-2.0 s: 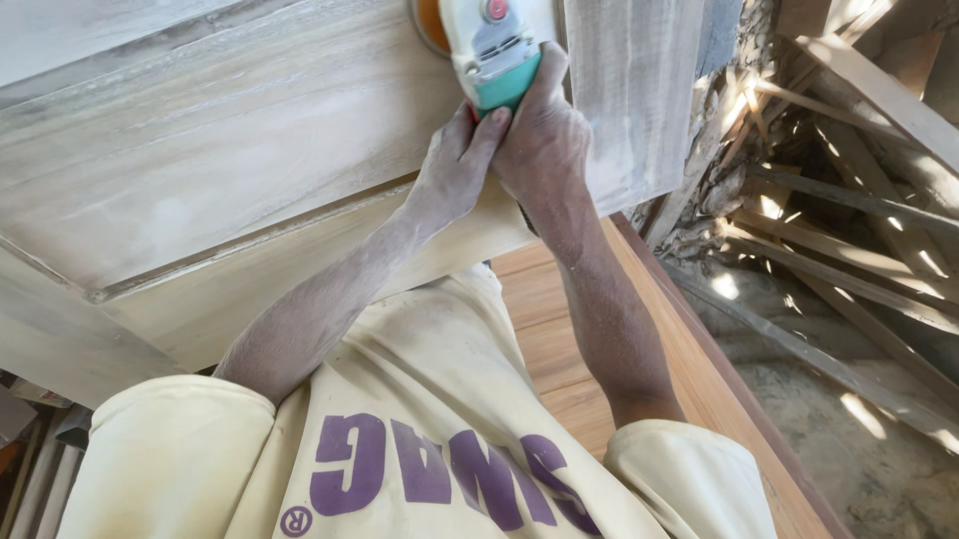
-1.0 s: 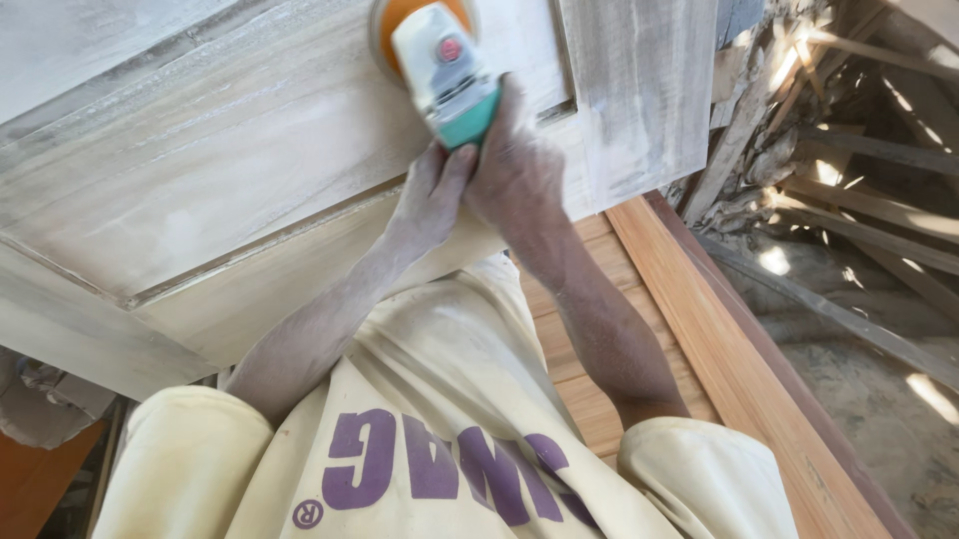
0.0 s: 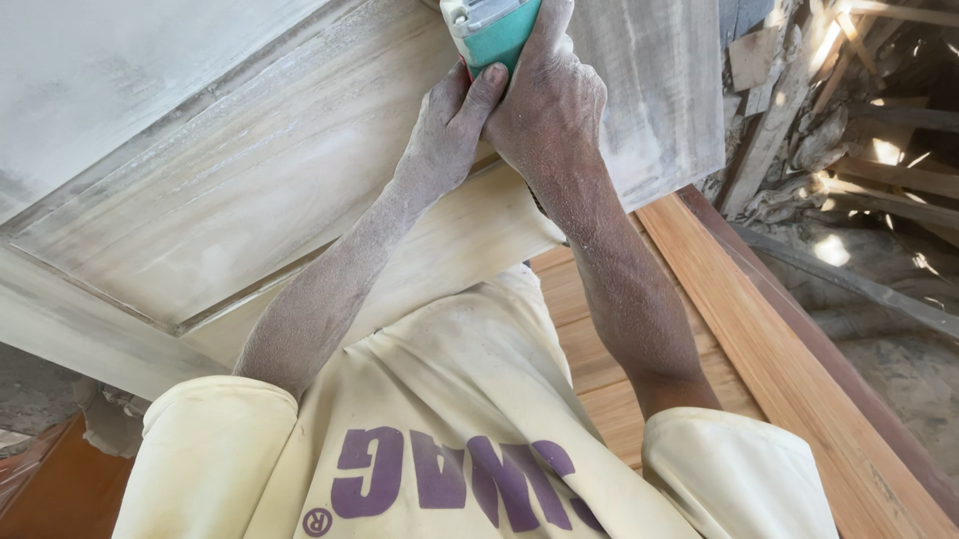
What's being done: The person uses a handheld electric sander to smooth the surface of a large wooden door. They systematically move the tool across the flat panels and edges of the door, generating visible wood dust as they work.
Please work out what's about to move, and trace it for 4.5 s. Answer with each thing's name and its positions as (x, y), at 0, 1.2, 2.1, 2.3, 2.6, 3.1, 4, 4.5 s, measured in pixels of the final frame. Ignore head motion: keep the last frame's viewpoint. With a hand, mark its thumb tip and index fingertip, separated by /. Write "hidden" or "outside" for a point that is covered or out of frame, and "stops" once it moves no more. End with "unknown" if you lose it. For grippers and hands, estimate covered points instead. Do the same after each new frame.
teal and white electric disc sander: (499, 37) (503, 106) (522, 105) (502, 132) (389, 222) (531, 157) (513, 186) (567, 171)
left hand: (498, 67)/(503, 61) (503, 136)/(506, 135) (516, 132)/(519, 138) (492, 163)/(498, 169) (399, 248)/(401, 223) (523, 186)/(529, 180) (513, 210)/(515, 208) (564, 197)/(559, 195)
right hand: (474, 63)/outside (501, 127)/(558, 68) (511, 115)/(573, 66) (491, 148)/(544, 95) (417, 223)/(427, 174) (508, 171)/(564, 135) (518, 203)/(551, 155) (552, 191)/(604, 144)

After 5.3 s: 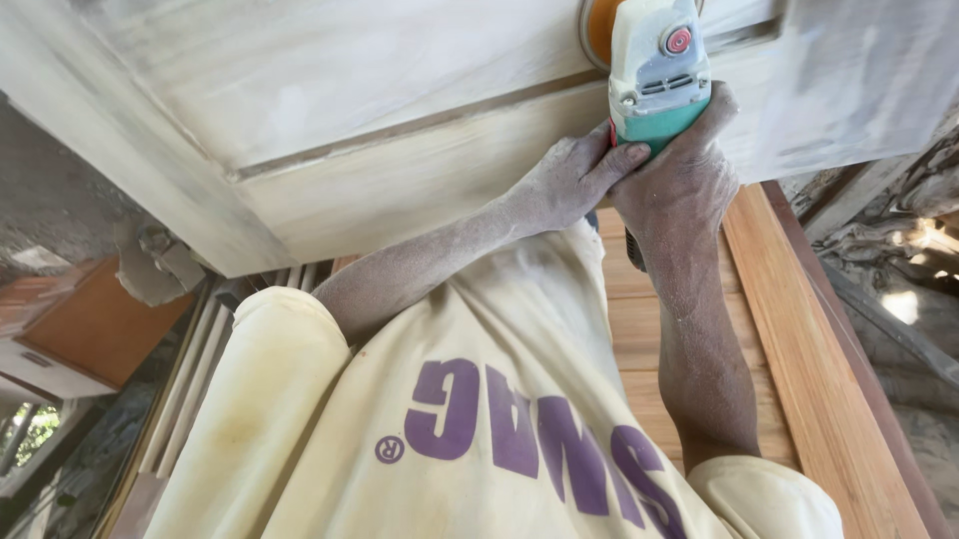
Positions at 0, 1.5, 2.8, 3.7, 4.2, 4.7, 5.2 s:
teal and white electric disc sander: (659, 117) (446, 105) (473, 88) (361, 82) (364, 62) (372, 81) (382, 57)
left hand: (646, 146)/(629, 135) (445, 142)/(470, 131) (443, 131)/(473, 108) (343, 124)/(377, 99) (335, 104)/(374, 81) (351, 123)/(384, 100) (362, 105)/(395, 93)
right hand: (616, 132)/(709, 90) (459, 128)/(484, 65) (462, 109)/(502, 51) (357, 109)/(377, 44) (357, 85)/(379, 19) (358, 114)/(383, 42) (369, 90)/(401, 14)

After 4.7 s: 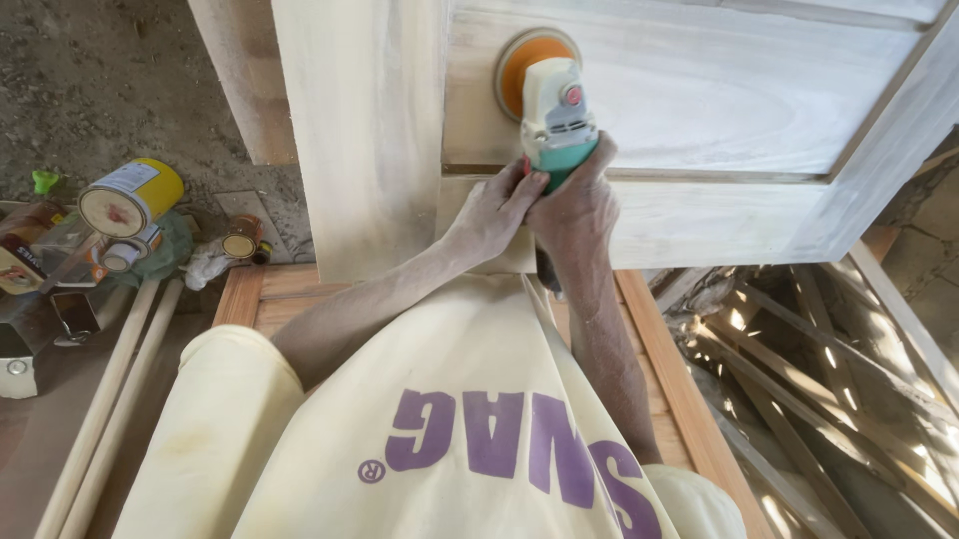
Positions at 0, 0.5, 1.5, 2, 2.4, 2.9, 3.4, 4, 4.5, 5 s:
teal and white electric disc sander: (563, 153) (577, 140) (781, 37) (634, 15) (802, 53) (922, 93) (894, 90) (740, 76) (935, 113) (934, 104)
left hand: (542, 176)/(541, 166) (555, 166)/(553, 164) (780, 60)/(740, 62) (637, 44)/(640, 41) (800, 82)/(774, 100) (932, 115)/(886, 124) (901, 113)/(858, 127) (740, 106)/(732, 89) (942, 136)/(908, 131) (937, 126)/(901, 116)
right hand: (533, 170)/(599, 133) (550, 157)/(613, 121) (722, 42)/(814, 19) (617, 42)/outside (752, 74)/(857, 37) (871, 106)/outside (853, 105)/(931, 90) (723, 99)/(814, 54) (901, 122)/outside (891, 109)/outside

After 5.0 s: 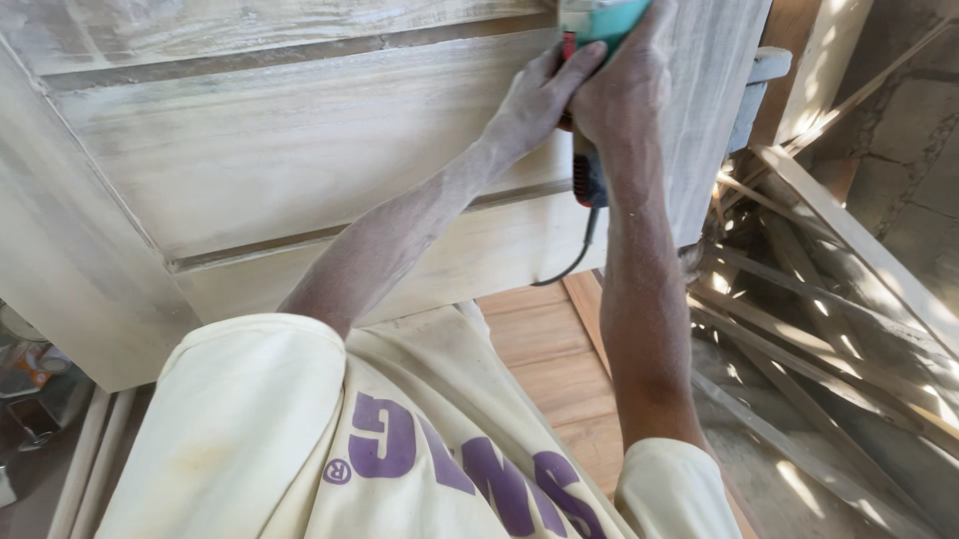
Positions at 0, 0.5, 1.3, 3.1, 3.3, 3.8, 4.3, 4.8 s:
teal and white electric disc sander: (602, 30) (411, 32) (178, 35) (174, 65) (184, 76) (208, 55) (163, 68) (232, 63)
left hand: (594, 51)/(597, 50) (394, 56)/(431, 62) (142, 60)/(216, 61) outside outside outside outside outside
right hand: (574, 45)/outside (393, 61)/(447, 4) (163, 57)/outside unknown

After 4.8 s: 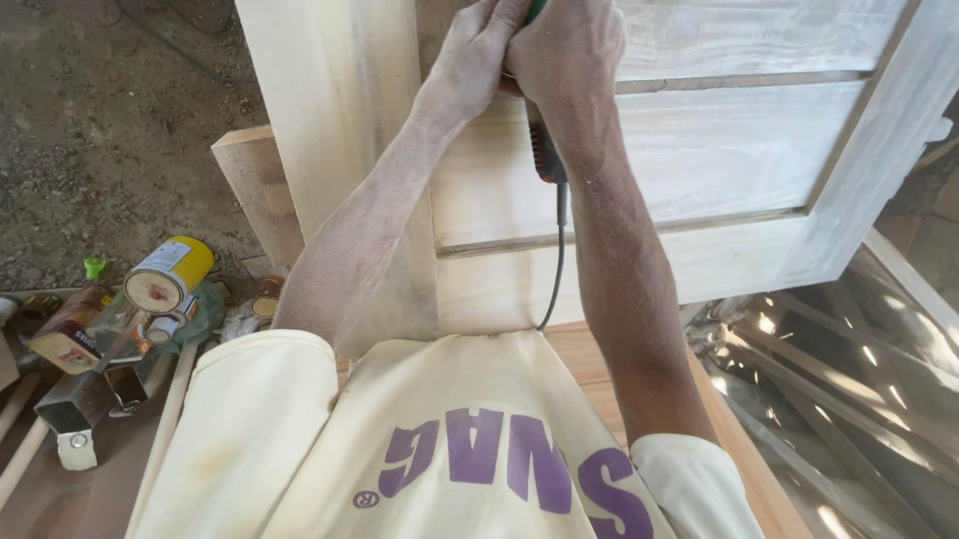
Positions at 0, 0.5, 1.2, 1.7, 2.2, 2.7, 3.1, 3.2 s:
teal and white electric disc sander: (544, 138) (549, 157) (703, 160) (773, 177) (819, 187) (853, 178) (733, 67) (740, 73)
left hand: outside/(536, 5) (517, 5)/(545, 14) (716, 36)/(711, 48) (817, 64)/(786, 83) (867, 87)/(832, 96) (931, 72)/(881, 83) (741, 100)/(734, 94) (748, 103)/(739, 98)
right hand: (519, 3)/(537, 8) (525, 16)/(542, 11) (694, 49)/(722, 44) (773, 80)/(807, 70) (832, 94)/(883, 79) (881, 85)/(912, 82) (725, 101)/(801, 50) (734, 101)/(803, 57)

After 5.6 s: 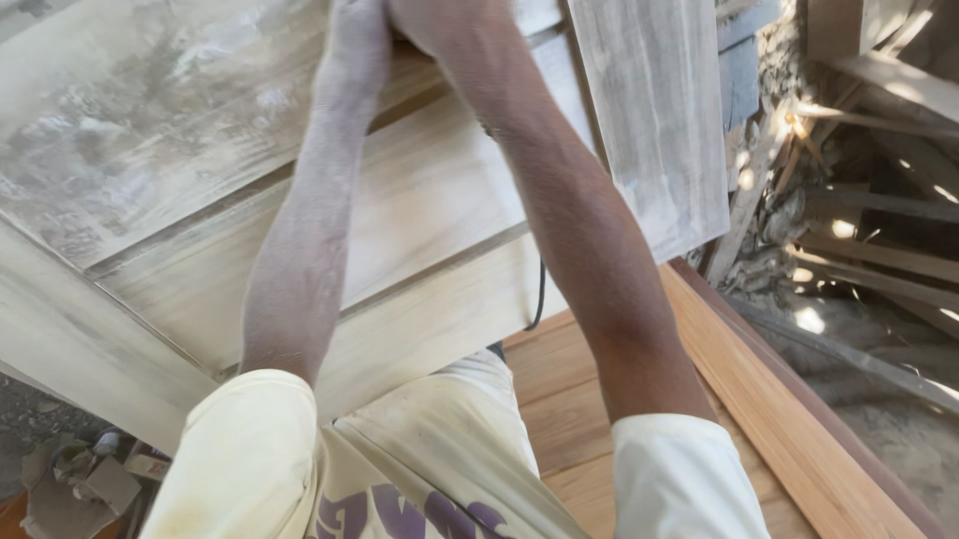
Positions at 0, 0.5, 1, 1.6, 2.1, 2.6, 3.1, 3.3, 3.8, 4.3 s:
teal and white electric disc sander: hidden hidden (510, 105) (140, 47) (526, 74) (624, 5) (540, 9) (475, 29) (344, 107) outside

